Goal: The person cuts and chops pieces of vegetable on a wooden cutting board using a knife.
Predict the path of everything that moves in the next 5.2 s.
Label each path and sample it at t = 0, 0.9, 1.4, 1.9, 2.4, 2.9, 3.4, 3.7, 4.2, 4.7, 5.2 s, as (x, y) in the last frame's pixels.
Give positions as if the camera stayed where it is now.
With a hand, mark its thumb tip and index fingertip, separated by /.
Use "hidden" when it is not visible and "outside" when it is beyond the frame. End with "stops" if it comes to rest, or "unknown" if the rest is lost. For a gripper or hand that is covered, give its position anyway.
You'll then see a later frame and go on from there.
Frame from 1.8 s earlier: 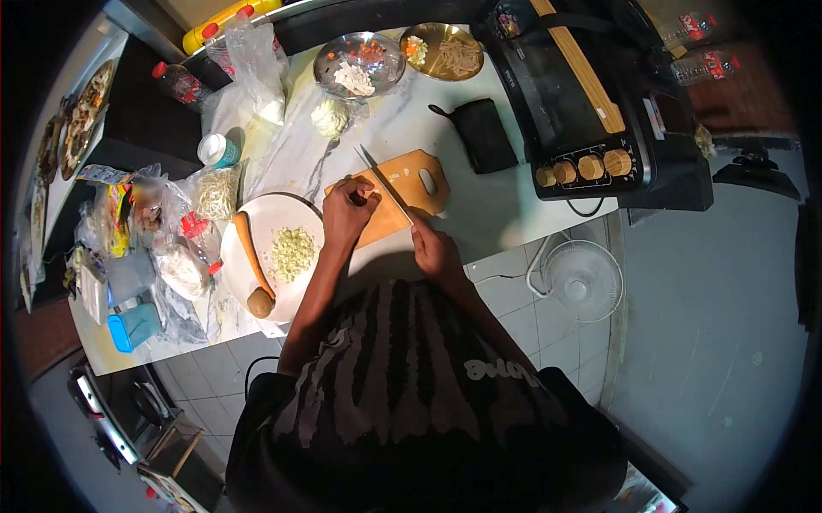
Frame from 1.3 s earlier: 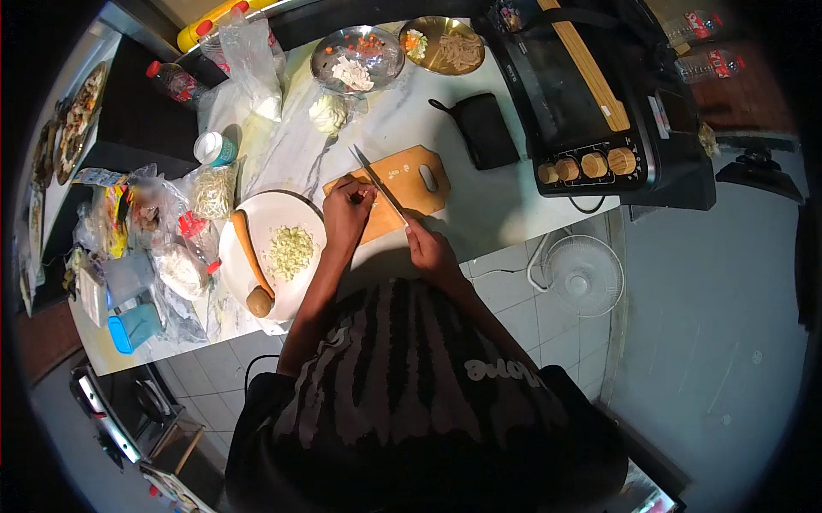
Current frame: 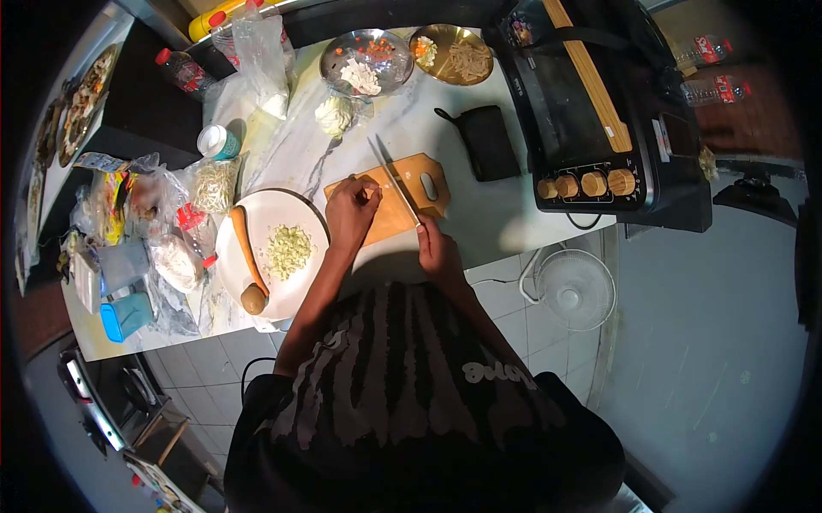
kitchen knife: (403, 196) (411, 209) (368, 219) (334, 231) (415, 197) (394, 204) (322, 253) (371, 200) (415, 194) (420, 195) (427, 197)
left hand: (378, 190)/(372, 187) (387, 188)/(385, 183) (380, 244)/(357, 197) (329, 247)/(285, 226) (384, 189)/(379, 179) (372, 190)/(367, 186) (264, 242)/(254, 241) (338, 226)/(332, 212) (372, 196)/(363, 184) (368, 220)/(369, 203) (375, 204)/(370, 193)
right hand: (421, 225)/(418, 211) (430, 228)/(421, 206) (394, 230)/(377, 213) (360, 237)/(340, 218) (431, 214)/(426, 194) (415, 227)/(407, 204) (348, 262)/(332, 241) (393, 230)/(384, 209) (429, 229)/(427, 208) (431, 226)/(429, 205) (436, 226)/(434, 209)

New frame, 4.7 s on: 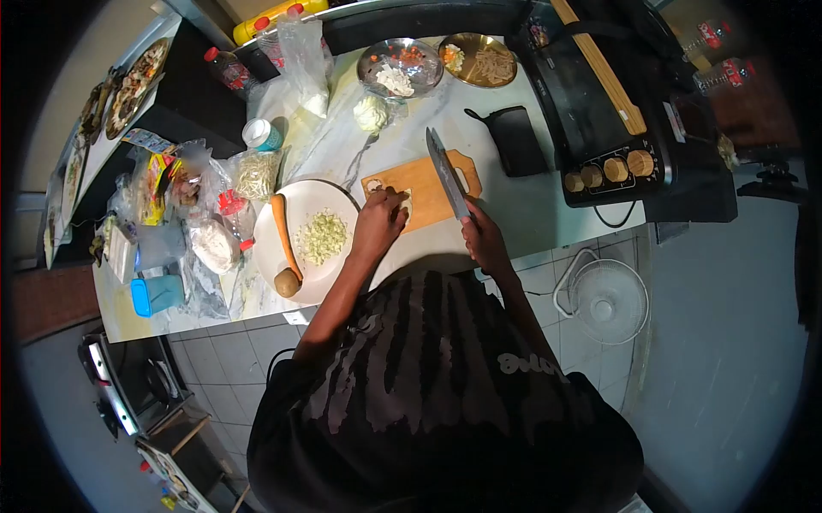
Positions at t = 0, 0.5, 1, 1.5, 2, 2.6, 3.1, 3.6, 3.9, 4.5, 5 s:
kitchen knife: (452, 187) (459, 189) (448, 219) (497, 192) (474, 209) (456, 197) (442, 168) (465, 146) (469, 161) (442, 206) (438, 204)
pale cabbage strip: (399, 204) (399, 204) (399, 204) (399, 204) (399, 204) (399, 204) (399, 204) (399, 204) (428, 196) stops
short pale cabbage piece: (405, 194) (405, 194) (387, 190) (390, 183) (396, 178) (395, 179) (395, 180) (403, 183) (416, 179) hidden hidden
left hand: (402, 209)/(404, 193) (410, 194)/(404, 183) (390, 193)/(389, 180) (398, 186)/(394, 171) (404, 180)/(402, 167) (400, 180)/(400, 168) (401, 181)/(399, 169) (411, 183)/(409, 169) (422, 184)/(423, 166) (423, 197)/(422, 185) (422, 195)/(420, 185)
right hand: (462, 216)/(461, 198) (468, 216)/(466, 202) (482, 232)/(471, 215) (514, 216)/(512, 208) (502, 220)/(500, 212) (487, 215)/(483, 206) (455, 189)/(456, 176) (477, 169)/(476, 152) (483, 186)/(484, 168) (463, 242)/(454, 218) (462, 241)/(454, 216)

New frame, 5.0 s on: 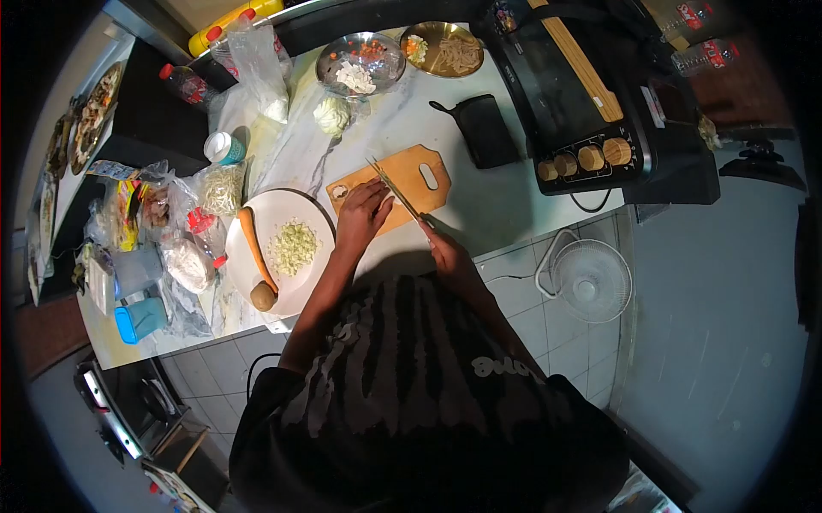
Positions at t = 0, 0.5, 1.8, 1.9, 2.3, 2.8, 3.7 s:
kitchen knife: (406, 204) (405, 203) (409, 198) (409, 199) (412, 200) (415, 188) (437, 154)
left hand: (389, 197)/(387, 186) (388, 192)/(387, 185) (388, 192)/(385, 179) (387, 192)/(383, 179) (385, 196)/(378, 185) (376, 199)/(368, 199) (395, 194)/(385, 184)
right hand: (434, 241)/(424, 215) (434, 235)/(421, 213) (430, 219)/(422, 203) (429, 220)/(422, 209) (435, 216)/(424, 203) (449, 204)/(431, 197) (466, 172)/(447, 162)

